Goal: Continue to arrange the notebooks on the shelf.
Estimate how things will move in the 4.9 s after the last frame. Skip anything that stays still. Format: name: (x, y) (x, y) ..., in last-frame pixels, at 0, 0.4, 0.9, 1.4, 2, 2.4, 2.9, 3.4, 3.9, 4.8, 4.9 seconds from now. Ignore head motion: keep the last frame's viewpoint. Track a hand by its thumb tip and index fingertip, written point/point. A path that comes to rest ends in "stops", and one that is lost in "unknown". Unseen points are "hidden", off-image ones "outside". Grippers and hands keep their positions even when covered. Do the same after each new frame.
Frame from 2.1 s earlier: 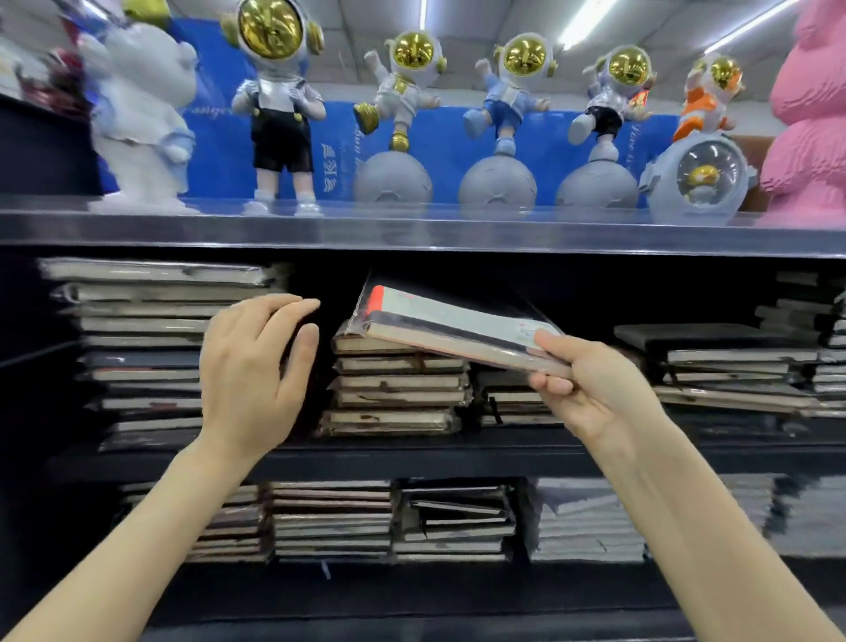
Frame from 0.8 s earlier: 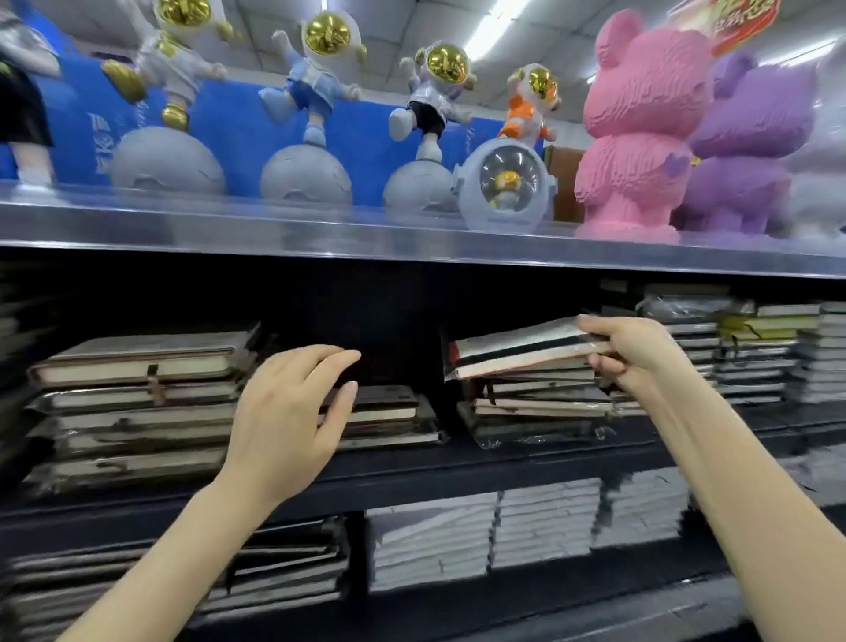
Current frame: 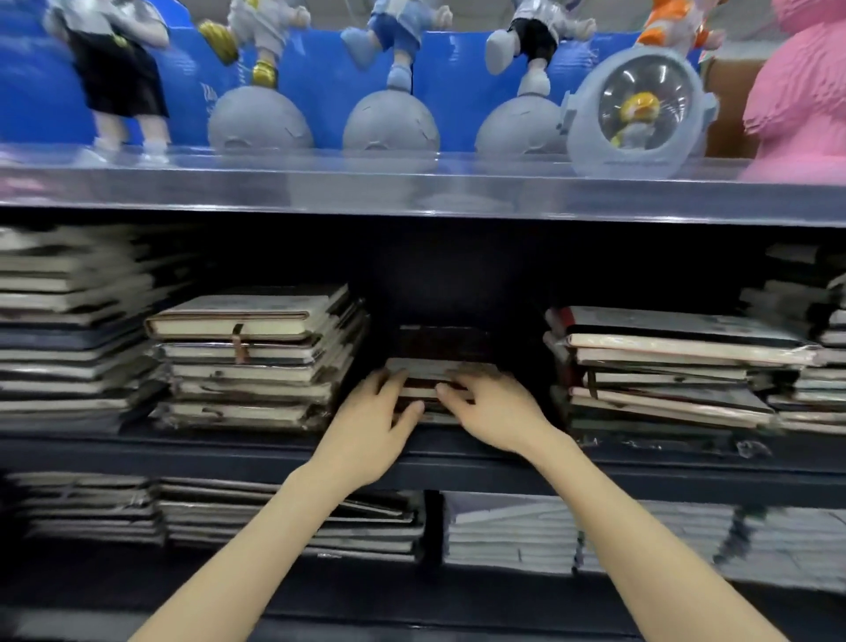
small brown notebook with white band: (436, 364) (459, 402) (460, 388) (319, 306) (246, 299) (246, 299) (246, 299) (246, 299) (246, 299) (312, 296) (353, 294)
dark wrapped notebook with pale green band: (436, 418) (436, 418) (436, 418) (436, 418) (449, 393) (449, 436) (461, 440) (436, 498) (453, 497) (529, 509) (537, 502)
stack of small wrapped notebooks: (251, 364) (251, 364) (251, 364) (251, 364) (251, 364) (251, 364) (251, 364) (251, 364) (251, 364) (290, 368) (327, 367)
left hand: (420, 398)/(405, 361) (437, 444)/(414, 389) (413, 417)/(406, 392) (231, 274)/(238, 268) (92, 313)/(98, 280) (266, 431)/(266, 403) (384, 448)/(348, 426) (330, 541)/(359, 501) (97, 431)/(132, 405) (272, 381)/(262, 328) (304, 379)/(290, 320)
right hand: (435, 384)/(444, 374) (504, 420)/(526, 405) (523, 440)/(544, 399) (366, 315)/(393, 291) (430, 386)/(437, 404) (433, 442)/(452, 419) (515, 485)/(539, 441) (516, 498)/(551, 432) (473, 496)/(520, 397) (503, 468)/(528, 366) (521, 454)/(549, 353)

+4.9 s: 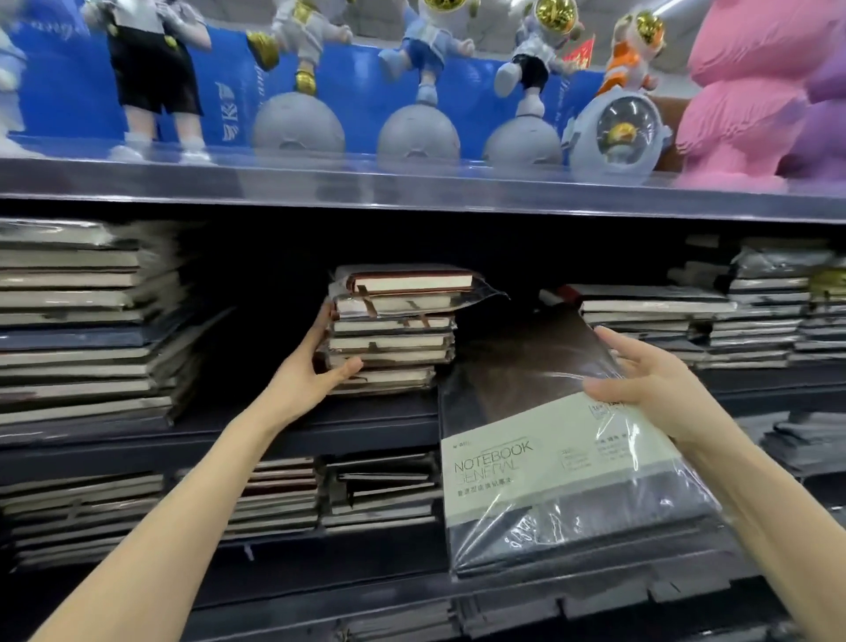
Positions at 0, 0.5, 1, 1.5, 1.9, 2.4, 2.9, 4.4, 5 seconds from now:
small brown notebook with white band: (410, 281) (429, 279) (432, 279) (432, 279) (432, 279) (432, 279) (480, 279) (511, 278) (511, 278)
dark wrapped notebook with pale green band: (555, 443) (652, 531) (387, 564) (161, 566) (300, 513) (432, 527) (505, 524) (295, 383) (278, 380)
stack of small wrapped notebooks: (393, 344) (416, 341) (412, 334) (397, 344) (398, 340) (398, 340) (461, 336) (486, 331) (486, 331)
left hand: (363, 359)/(333, 310) (389, 359)/(354, 307) (245, 423)/(279, 456) (132, 499)/(96, 419) (214, 438)/(223, 420) (344, 313)/(329, 328) (412, 306)/(394, 310) (301, 401)/(311, 375) (439, 334)/(434, 315)
right hand: (577, 390)/(583, 316) (653, 430)/(641, 348) (446, 476)/(447, 385) (325, 350)/(324, 343) (352, 429)/(355, 381) (444, 444)/(435, 372) (507, 444)/(486, 384) (315, 391)/(314, 392) (536, 323)/(521, 317)

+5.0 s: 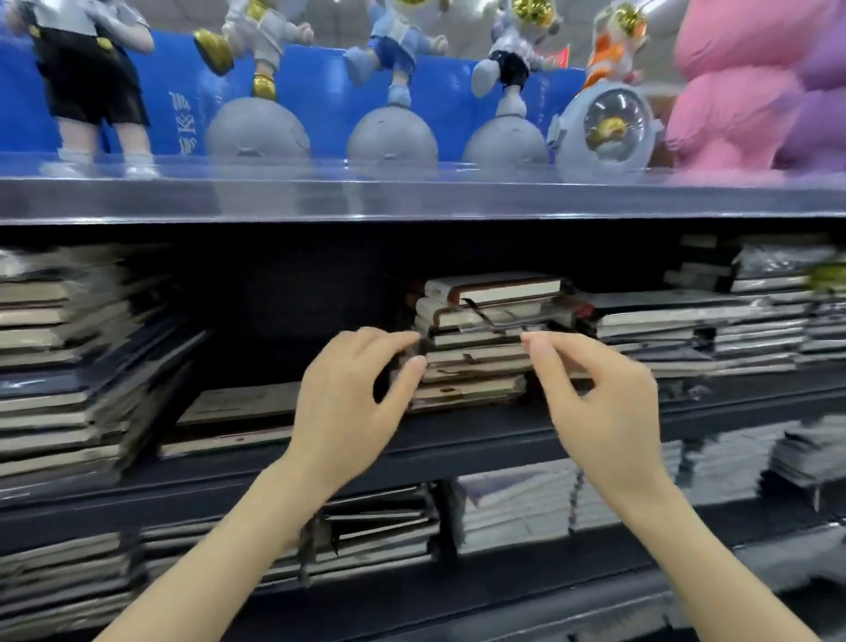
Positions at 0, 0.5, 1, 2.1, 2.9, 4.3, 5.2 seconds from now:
black B5 notebook with white and red band: (668, 307) (668, 307) (687, 321) (607, 398) (625, 413) (393, 545) (296, 398)
dark wrapped notebook with pale green band: (664, 328) hidden hidden (674, 299) outside outside (296, 429)
left hand: (423, 357)/(418, 334) (525, 295)/(482, 272) (665, 300)/(626, 329) (560, 438)/(599, 369) (567, 473)/(560, 387) outside/(262, 612) (241, 443)/(234, 396)
right hand: (534, 340)/(516, 332) (633, 322)/(611, 305) (755, 276)/(713, 279) (708, 304)/(708, 320) outside outside/(523, 601) (347, 368)/(378, 368)

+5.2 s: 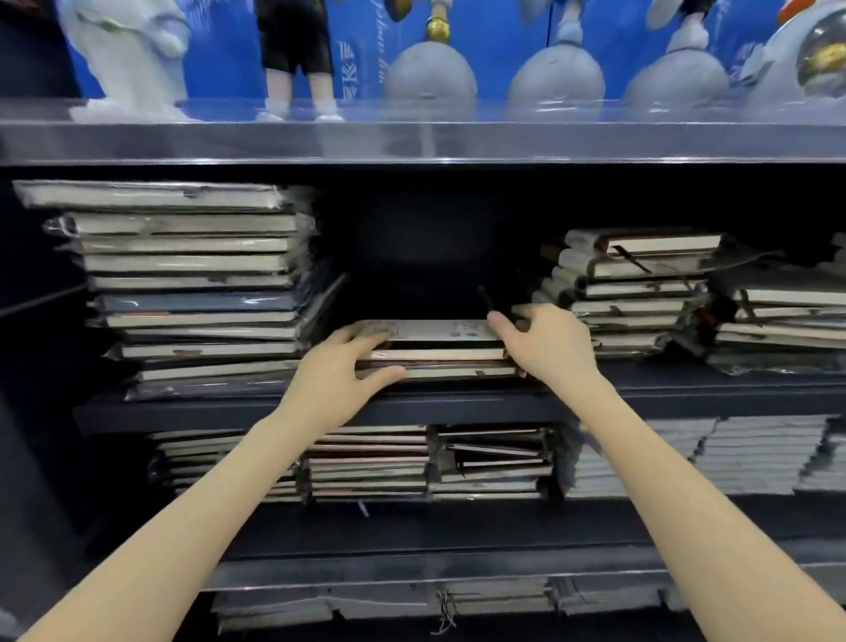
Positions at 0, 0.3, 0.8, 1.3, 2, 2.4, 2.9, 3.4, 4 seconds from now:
black B5 notebook with white and red band: (434, 338) (424, 330) (420, 322) (413, 325) stops
dark wrapped notebook with pale green band: (436, 364) (424, 355) (419, 352) (387, 350) stops
gray notebook with orange ribbon: (787, 287) (787, 287) (787, 287) (787, 287) (819, 303) outside (694, 231) (690, 226) (690, 226)
dark wrapped notebook with green band and handwriting: (787, 314) (787, 314) (787, 314) (787, 314) (787, 314) (787, 314) (787, 314) (755, 292) (845, 331)
left hand: (402, 369)/(389, 330) (393, 355)/(387, 324) (395, 349)/(377, 312) (637, 342)/(632, 326) (737, 293)/(727, 264) (685, 288)/(645, 261) (733, 267)/(715, 214) (718, 265)/(680, 237) (837, 319)/(765, 297)
right hand: (491, 312)/(512, 316) (450, 343)/(471, 312) (442, 336)/(460, 307) (845, 304)/(835, 302) outside outside (777, 195)/(742, 223) (827, 290)/(838, 301) outside

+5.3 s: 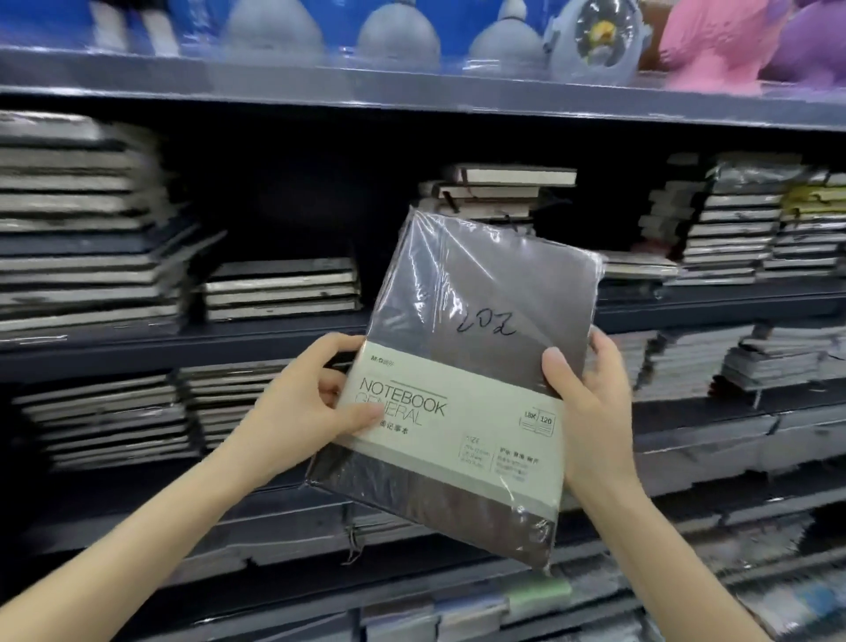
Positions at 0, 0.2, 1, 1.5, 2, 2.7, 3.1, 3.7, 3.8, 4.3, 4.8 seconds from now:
dark wrapped notebook with green band and handwriting: (463, 384) (345, 365) (312, 264) (267, 259) stops
red B5 notebook with white band: (634, 265) (634, 265) (634, 265) (634, 265) (634, 265) (646, 268) (628, 320) (572, 326) (579, 332) (588, 335) (615, 366)
dark wrapped notebook with pale green band: hidden (593, 278) (593, 278) (593, 278) (593, 278) hidden hidden (615, 264) (625, 265) (663, 295) (796, 361)
left hand: (385, 413)/(381, 348) (263, 372)/(257, 328) (283, 255)/(268, 255) (301, 271)/(290, 258) (516, 313)/(517, 291) (622, 253)/(573, 259) (598, 313)/(583, 278) (555, 320)/(552, 261) (558, 324)/(564, 263) (565, 326)/(574, 260) (575, 362)/(567, 328)
right hand: (545, 351)/(562, 318) (408, 321)/(402, 296) (308, 273)/(323, 258) (374, 280)/(375, 265) (661, 255)/(677, 264) (692, 289)/(679, 288) (721, 304)/(708, 308) (639, 266)/(647, 270) (650, 276)/(659, 276) (687, 290)/(680, 298) outside/(797, 360)

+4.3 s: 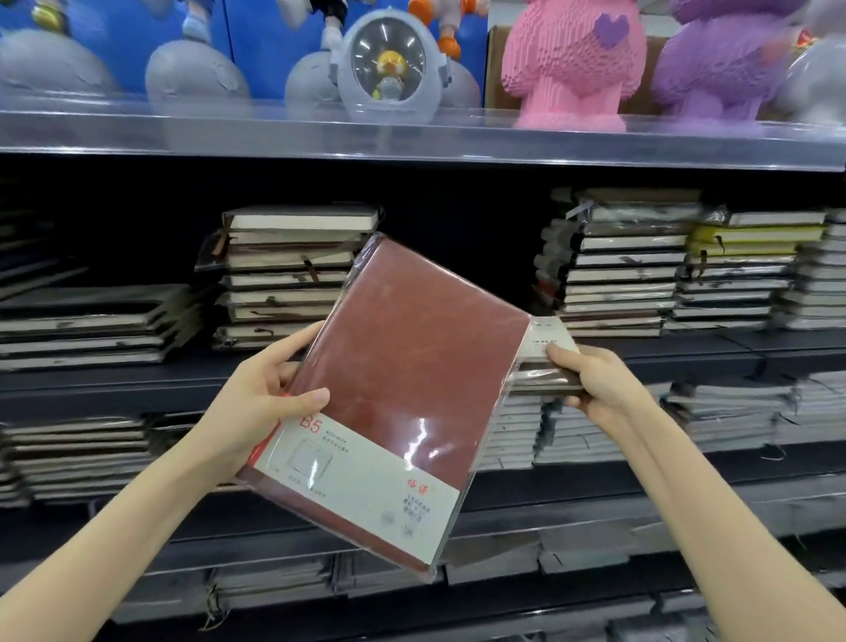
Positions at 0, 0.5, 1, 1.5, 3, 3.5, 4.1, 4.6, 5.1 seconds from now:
red B5 notebook with white band: (394, 404) (424, 443) (223, 596) outside (63, 296) stops
dark wrapped notebook with pale green band: (535, 351) (564, 472) outside outside (67, 323) stops
small black wrapped notebook with pale band: hidden (436, 312) (436, 312) (436, 312) (436, 312) (436, 312) (450, 314) (466, 302) (398, 214)
left hand: (334, 398)/(339, 322) (347, 442)/(357, 397) (150, 576)/(186, 512) outside (68, 340)/(69, 302) (371, 372)/(381, 338) (418, 340)/(416, 306) (331, 290)/(328, 253) (303, 254)/(289, 207)
right hand: (545, 349)/(538, 358) (600, 518)/(576, 466) outside/(306, 629) outside/(4, 478) (268, 334)/(280, 346) (473, 302)/(492, 322) (457, 318)/(491, 322) (500, 305)/(505, 302) (437, 217)/(442, 216)

